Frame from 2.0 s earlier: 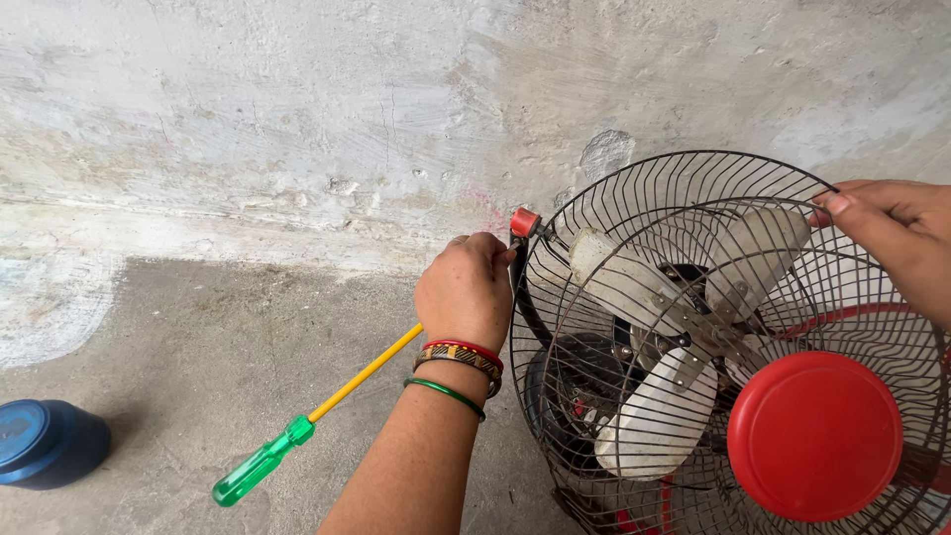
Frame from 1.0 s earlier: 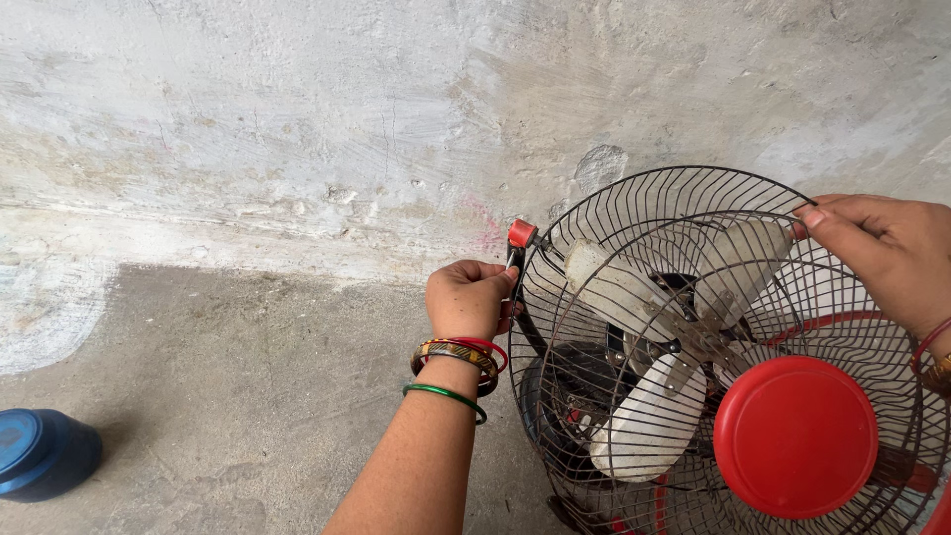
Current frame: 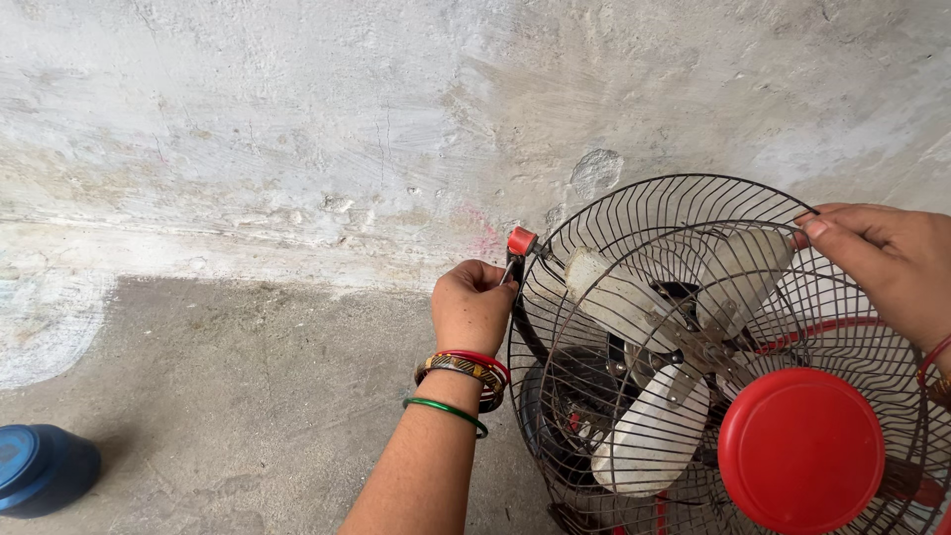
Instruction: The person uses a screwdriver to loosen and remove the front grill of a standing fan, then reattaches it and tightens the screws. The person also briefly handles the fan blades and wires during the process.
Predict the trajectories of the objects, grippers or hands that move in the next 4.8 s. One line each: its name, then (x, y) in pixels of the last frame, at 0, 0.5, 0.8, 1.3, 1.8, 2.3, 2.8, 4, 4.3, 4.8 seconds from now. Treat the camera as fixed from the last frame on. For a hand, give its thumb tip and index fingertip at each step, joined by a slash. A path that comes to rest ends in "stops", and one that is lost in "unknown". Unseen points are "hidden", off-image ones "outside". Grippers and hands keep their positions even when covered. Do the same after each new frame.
screwdriver with green handle and yellow shaft: (505, 273) (509, 264) (519, 279) (501, 248) (434, 443) (486, 268) (353, 427) (359, 471) stops
left hand: (511, 284)/(506, 283) (508, 266)/(511, 278) (520, 281)/(520, 283) (503, 272)/(507, 263) (461, 294)/(476, 299) (481, 282)/(482, 266) (485, 290)/(494, 271) (494, 294)/(496, 291) stops

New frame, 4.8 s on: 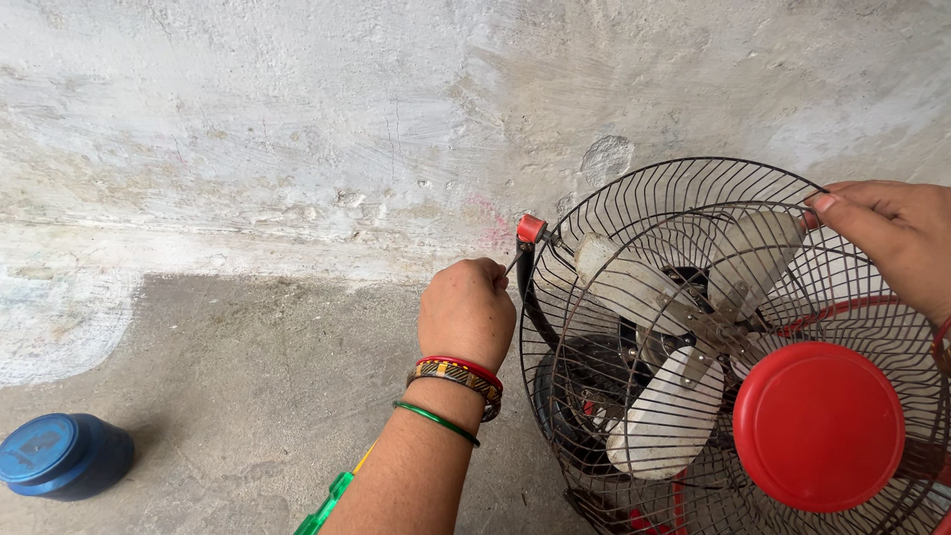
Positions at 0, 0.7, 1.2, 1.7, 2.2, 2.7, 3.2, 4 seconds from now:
screwdriver with green handle and yellow shaft: (366, 456) (368, 454) (389, 409) (486, 385) (518, 264) (524, 253) (389, 410) (380, 431)
left hand: (499, 278)/(502, 275) (503, 274)/(504, 272) (503, 272)/(501, 274) (518, 272)/(529, 267) (519, 272)/(512, 270) (518, 268)/(519, 287) (495, 290)/(508, 271) (500, 282)/(503, 285)
right hand: (819, 198)/(813, 215) (820, 198)/(809, 215) (837, 205)/(821, 219) (852, 208)/(834, 214) (839, 213)/(824, 228) (833, 212)/(820, 230) (823, 204)/(819, 218) (822, 207)/(818, 223)

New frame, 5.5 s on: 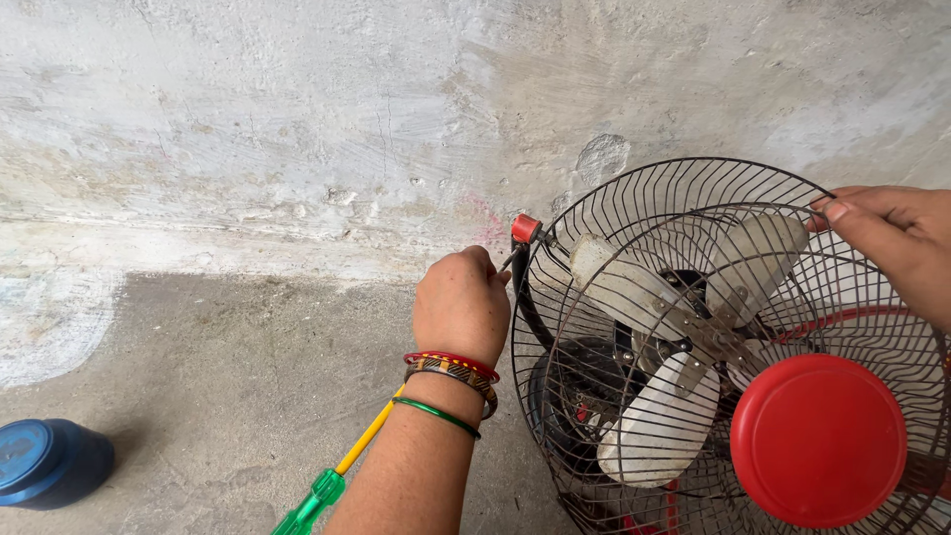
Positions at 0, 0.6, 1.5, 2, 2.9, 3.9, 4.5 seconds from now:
screwdriver with green handle and yellow shaft: (377, 422) (515, 257) (471, 236) (372, 418) (370, 437) (377, 441) (514, 256)
left hand: (504, 272)/(488, 280) (510, 268)/(514, 285) (472, 251)/(474, 236) (466, 284)/(473, 258) (486, 301)/(497, 277) (500, 281)/(490, 291) (503, 276)/(506, 288)
right hand: (835, 210)/(820, 220) (847, 207)/(829, 212) (820, 200)/(807, 217) (818, 201)/(807, 219) (808, 201)/(805, 222) (837, 206)/(816, 215) (838, 203)/(820, 214)

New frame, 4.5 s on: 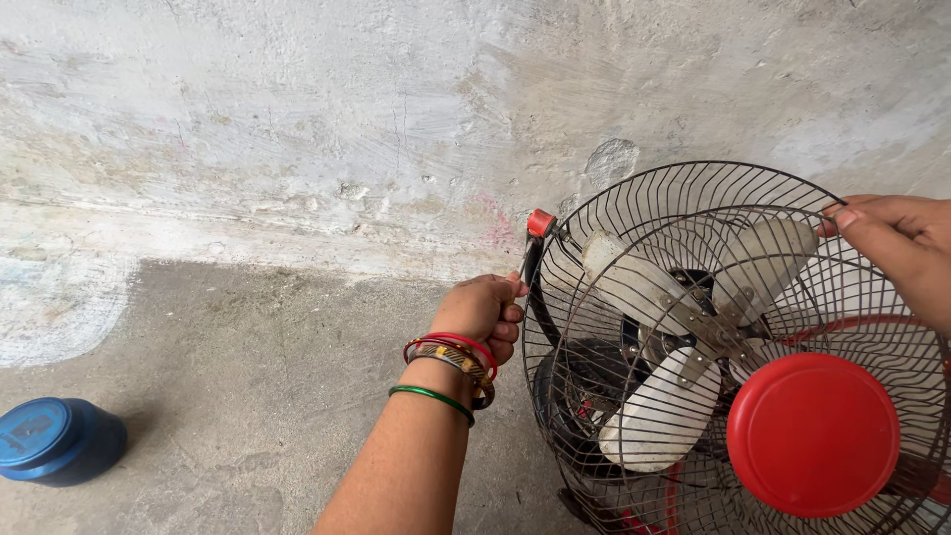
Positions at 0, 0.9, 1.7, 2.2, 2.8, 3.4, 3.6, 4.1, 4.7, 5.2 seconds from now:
screwdriver with green handle and yellow shaft: (525, 260) (512, 302) (382, 380) (378, 424) (359, 406) (354, 453) (364, 448) (366, 449) (351, 457) (338, 488)
left hand: (514, 280)/(516, 292) (518, 271)/(527, 287) (500, 280)/(494, 274) (505, 274)/(507, 273) (511, 294)/(503, 285) (508, 287)/(501, 291) (508, 288)/(504, 291) (511, 294)/(499, 291) (503, 289)/(489, 287) (512, 292)/(500, 289)
right hand: (845, 218)/(827, 228) (844, 219)/(831, 233) (846, 220)/(833, 233) (871, 231)/(855, 231) (833, 222)/(815, 232) (830, 218)/(817, 225) (829, 218)/(812, 231) (829, 218)/(814, 224) stops

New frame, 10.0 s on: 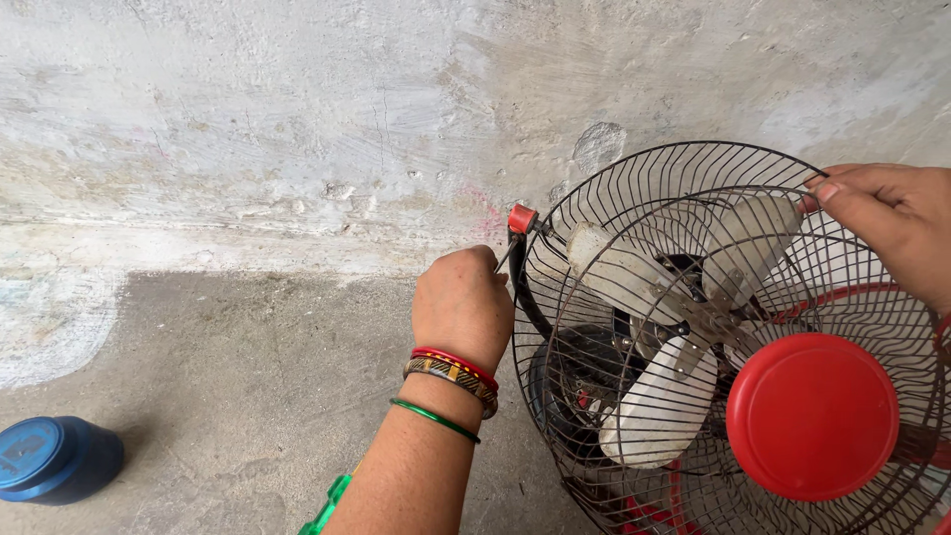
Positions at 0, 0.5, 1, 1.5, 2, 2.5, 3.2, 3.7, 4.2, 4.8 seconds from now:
screwdriver with green handle and yellow shaft: (340, 486) (491, 257) (491, 250) (337, 439) (318, 480) (338, 481) (517, 252) (309, 461) (311, 446) (316, 484)
wire front fan grill with red cap: (779, 376) (767, 383) (745, 390) (784, 380) (784, 381) (782, 390) (781, 403) (783, 392) stops
left hand: (498, 276)/(491, 281) (487, 269)/(491, 248) (485, 269)/(489, 244) (486, 272)/(490, 252) (490, 275)/(494, 255) (499, 272)/(501, 264) (517, 263)/(508, 270) (475, 306)/(469, 293) (462, 294)/(467, 297) (473, 293)/(483, 290)
right hand: (829, 189)/(812, 202) (827, 183)/(809, 199) (743, 183)/(762, 184) (738, 174)/(767, 201) (766, 164)/(769, 197) (776, 179)/(778, 203) (749, 191)/(744, 202) (744, 182)/(738, 205) stops

